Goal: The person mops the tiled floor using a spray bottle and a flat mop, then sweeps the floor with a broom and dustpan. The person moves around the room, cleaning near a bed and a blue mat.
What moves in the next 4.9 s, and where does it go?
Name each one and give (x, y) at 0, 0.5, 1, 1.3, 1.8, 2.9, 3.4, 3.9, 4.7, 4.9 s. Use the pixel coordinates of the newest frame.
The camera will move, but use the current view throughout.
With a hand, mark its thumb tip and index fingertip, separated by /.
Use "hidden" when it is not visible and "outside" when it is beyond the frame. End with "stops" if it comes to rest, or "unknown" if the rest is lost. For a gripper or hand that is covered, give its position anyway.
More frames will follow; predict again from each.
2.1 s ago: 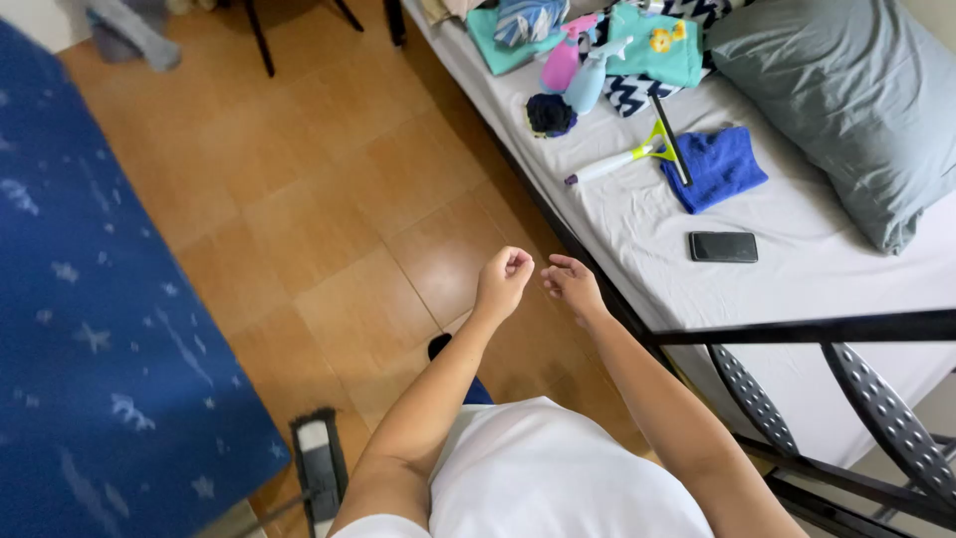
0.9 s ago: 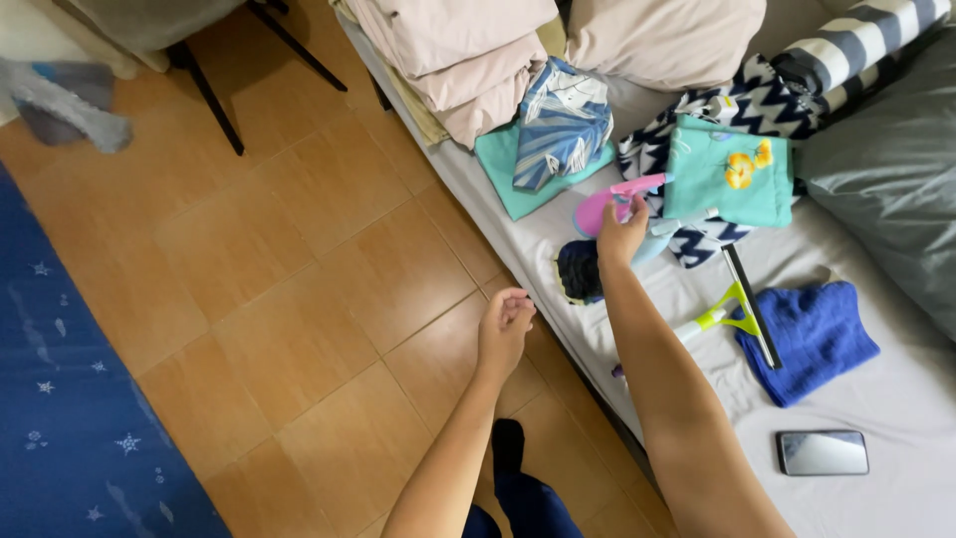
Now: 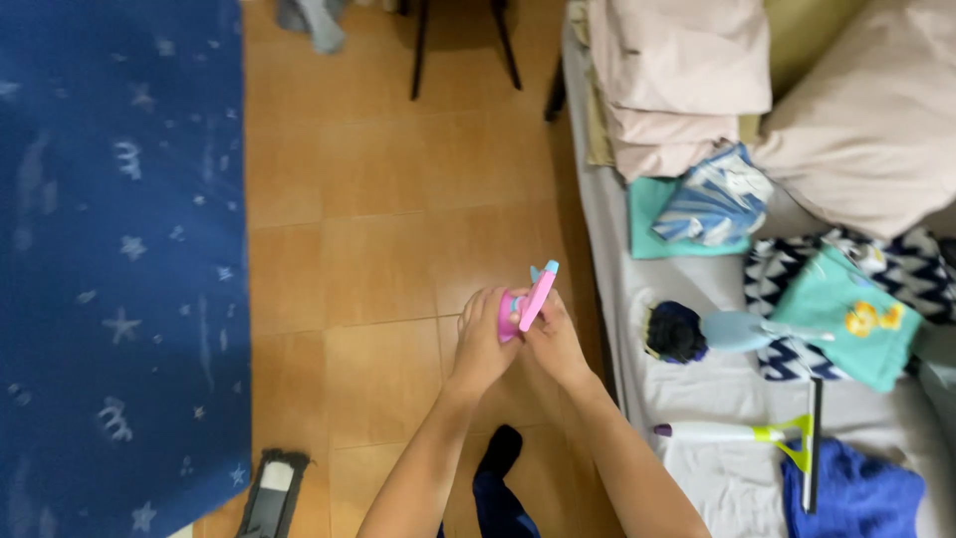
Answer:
pink spray bottle: (518, 312) (390, 397) outside outside outside outside outside outside (356, 485) (369, 477)
flat mop with gray handle: (270, 501) (270, 501) (270, 501) (270, 501) (270, 501) outside outside outside (332, 368) (345, 354)
left hand: (519, 334)/(504, 285) (395, 408)/(381, 383) outside outside outside outside outside outside (311, 426)/(319, 413) (337, 423)/(348, 422)
right hand: (514, 316)/(513, 297) (376, 402)/(381, 379) outside outside outside outside outside outside (356, 428)/(367, 418) (371, 422)/(381, 412)

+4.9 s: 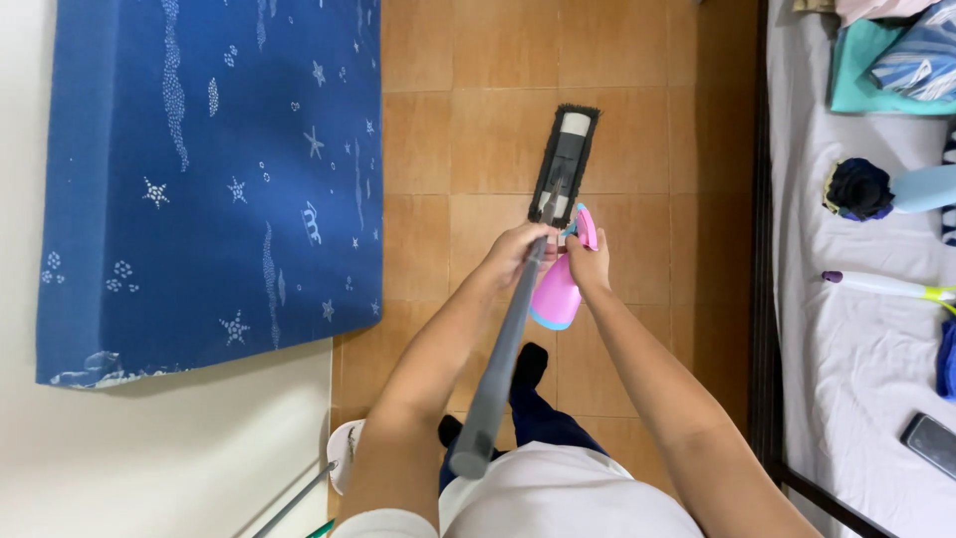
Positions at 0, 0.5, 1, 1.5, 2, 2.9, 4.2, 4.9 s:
pink spray bottle: (560, 287) (549, 299) (529, 246) (500, 174) (539, 124) (574, 98) (570, 122) (504, 110)
flat mop with gray handle: (563, 167) (559, 146) (496, 85) (473, 56) (487, 35) (532, 22) (545, 43) (479, 51)
left hand: (550, 229)/(551, 235) (523, 274)/(522, 255) (455, 243)/(454, 227) (429, 184)/(426, 175) (457, 148)/(450, 143) (478, 125)/(473, 128) (470, 135)/(465, 132) (429, 154)/(424, 142)
right hand: (569, 238)/(577, 232) (555, 250)/(562, 248) (540, 200)/(548, 193) (509, 127)/(509, 117) (552, 82)/(551, 77) (595, 57)/(595, 55) (585, 80)/(588, 79) (512, 61)/(509, 63)

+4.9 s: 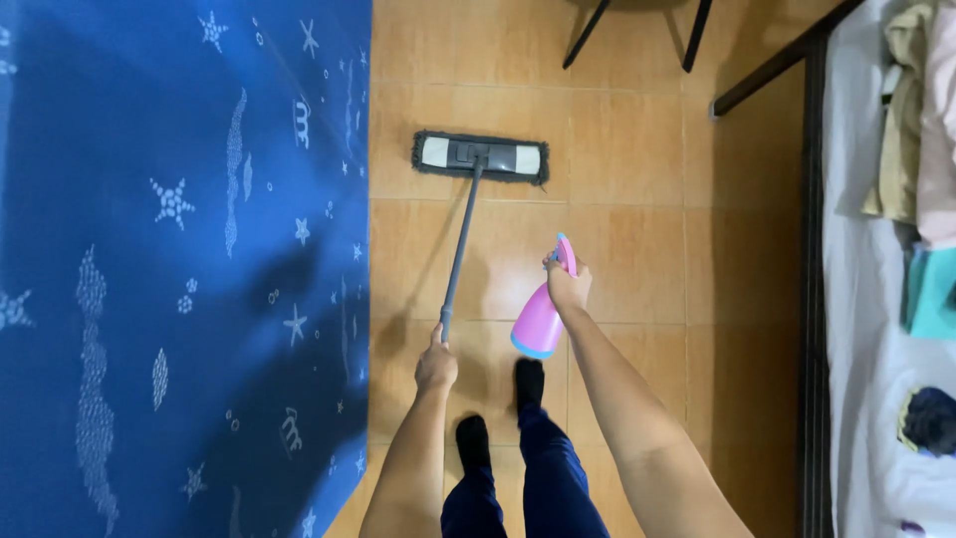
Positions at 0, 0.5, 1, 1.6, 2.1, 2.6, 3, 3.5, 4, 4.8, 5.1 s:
pink spray bottle: (542, 315) (556, 220) (564, 197) (538, 228) (498, 285) (471, 304) (466, 239) (478, 160) (478, 128) (468, 145) (466, 129)
flat mop with gray handle: (481, 157) (482, 87) (476, 55) (465, 75) (425, 163) (420, 194) (423, 164) (426, 136) (413, 21) outside outside
left hand: (445, 344)/(436, 324) (467, 273)/(456, 257) (461, 248)/(449, 234) (452, 272)/(439, 257) (418, 372)/(407, 352) (418, 406)/(408, 386) (412, 382)/(400, 365) (417, 358)/(407, 341) (431, 226)/(419, 208) (424, 179)/(416, 168) (401, 132)/(403, 125)
right hand: (554, 259)/(549, 257) (564, 166)/(562, 164) (581, 142)/(580, 144) (540, 172)/(542, 175) (492, 225)/(501, 236) (456, 244)/(469, 247) (454, 180)/(471, 184) (461, 100)/(475, 108) (461, 71)/(474, 78) (461, 89)/(471, 92) (458, 74)/(465, 74)

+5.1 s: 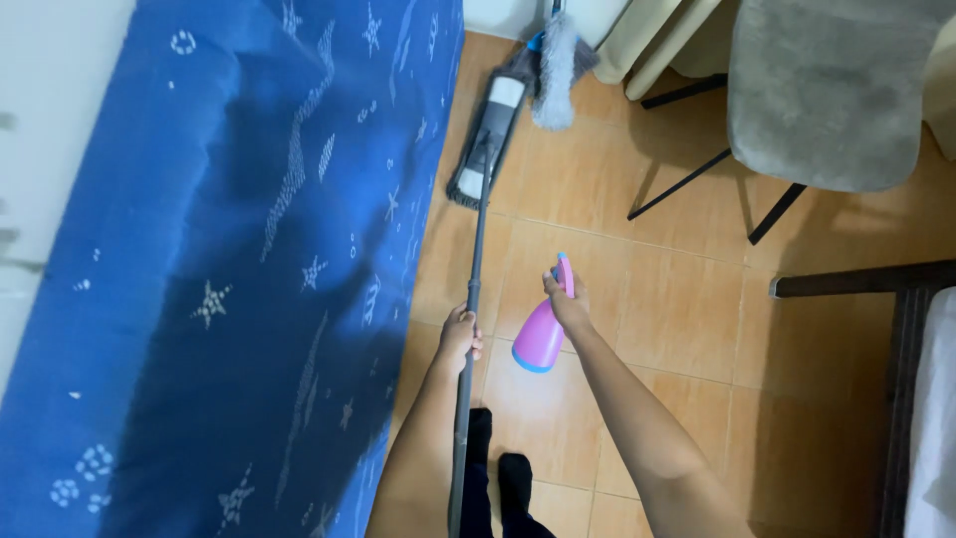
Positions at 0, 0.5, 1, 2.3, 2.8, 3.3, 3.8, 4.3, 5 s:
pink spray bottle: (542, 330) (544, 304) (539, 299) (554, 475) outside outside (571, 449) (593, 384) (634, 316)
flat mop with gray handle: (487, 139) (477, 99) (480, 78) (478, 285) (476, 371) (522, 361) (490, 247) (550, 215) (650, 151)
left hand: (472, 312)/(473, 300) (464, 239)/(467, 233) (464, 231)/(455, 217) (448, 459)/(441, 435) outside/(427, 533) outside/(461, 509) (457, 412)/(448, 393) (480, 386)/(472, 364) (572, 283)/(564, 270)
right hand: (545, 275)/(550, 270) (537, 250)/(545, 247) (538, 247)/(546, 244) (555, 422)/(570, 409) (529, 511)/(548, 495) (560, 492)/(580, 479) (575, 402)/(592, 387) (604, 341)/(620, 333) (645, 274)/(659, 267)

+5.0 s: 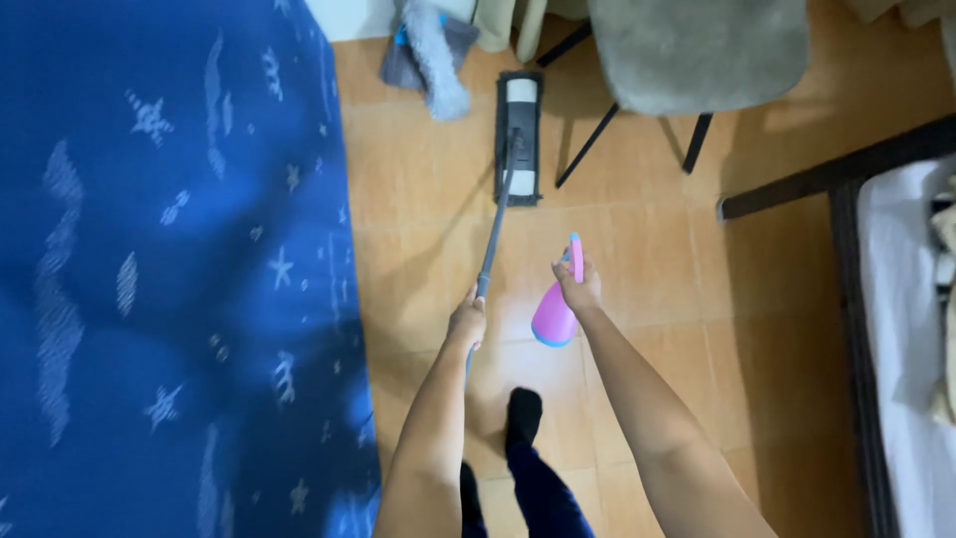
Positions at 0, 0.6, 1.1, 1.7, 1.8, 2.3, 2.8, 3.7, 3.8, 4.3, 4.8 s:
pink spray bottle: (557, 309) (586, 291) (579, 345) (606, 435) (613, 436) (669, 409) (721, 353) (650, 301) (643, 305) (649, 327) (665, 356)
flat mop with gray handle: (518, 138) (532, 109) (543, 184) (559, 306) (574, 312) (643, 235) (689, 188) (674, 145) (673, 146) (683, 164) (663, 178)
left hand: (482, 298)/(475, 284) (498, 279)/(487, 263) (494, 353)/(483, 333) (512, 512)/(498, 485) (520, 517)/(506, 487) (611, 413)/(600, 394) (665, 354)/(655, 338) (616, 265)/(611, 249) (613, 269)/(607, 252) (596, 299)/(587, 280) (584, 330)/(573, 309)
right hand: (555, 265)/(570, 251) (587, 243)/(598, 234) (585, 299)/(596, 290) (614, 387)/(626, 377) (620, 389)/(633, 380) (671, 370)/(680, 352) (721, 316)/(725, 298) (658, 270)/(665, 255) (650, 273)/(657, 260) (657, 293)/(665, 280) (679, 322)/(688, 308)

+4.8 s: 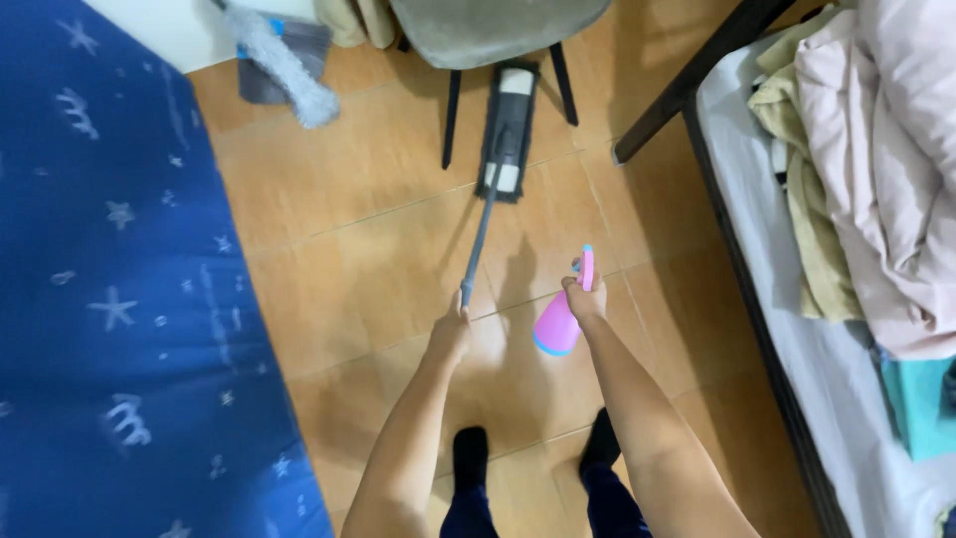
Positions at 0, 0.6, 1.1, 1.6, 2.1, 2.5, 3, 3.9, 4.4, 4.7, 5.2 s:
pink spray bottle: (560, 318) (553, 374) (589, 432) (598, 450) (588, 457) (573, 454) (568, 455) (600, 474) (558, 516) (557, 533) outside
flat mop with gray handle: (508, 131) (546, 220) (566, 209) (573, 273) (593, 282) (618, 241) (605, 289) (640, 263) (534, 322) (527, 348) (585, 460)
left hand: (465, 309)/(455, 290) (463, 403)/(457, 376) (511, 386)/(513, 372) (488, 477)/(484, 477) (473, 468)/(464, 467) (505, 405)/(491, 398) (437, 472)/(439, 473) (510, 446)/(502, 429) outside outside outside
right hand: (567, 280)/(574, 263) (565, 333)/(577, 316) (600, 387)/(609, 367) (606, 403)/(616, 383) (602, 413)/(615, 395) (596, 415)/(614, 400) (592, 413)/(606, 400) (616, 428)/(619, 416) (579, 454)/(582, 447) (588, 482)/(590, 477) (616, 537)/(624, 530)

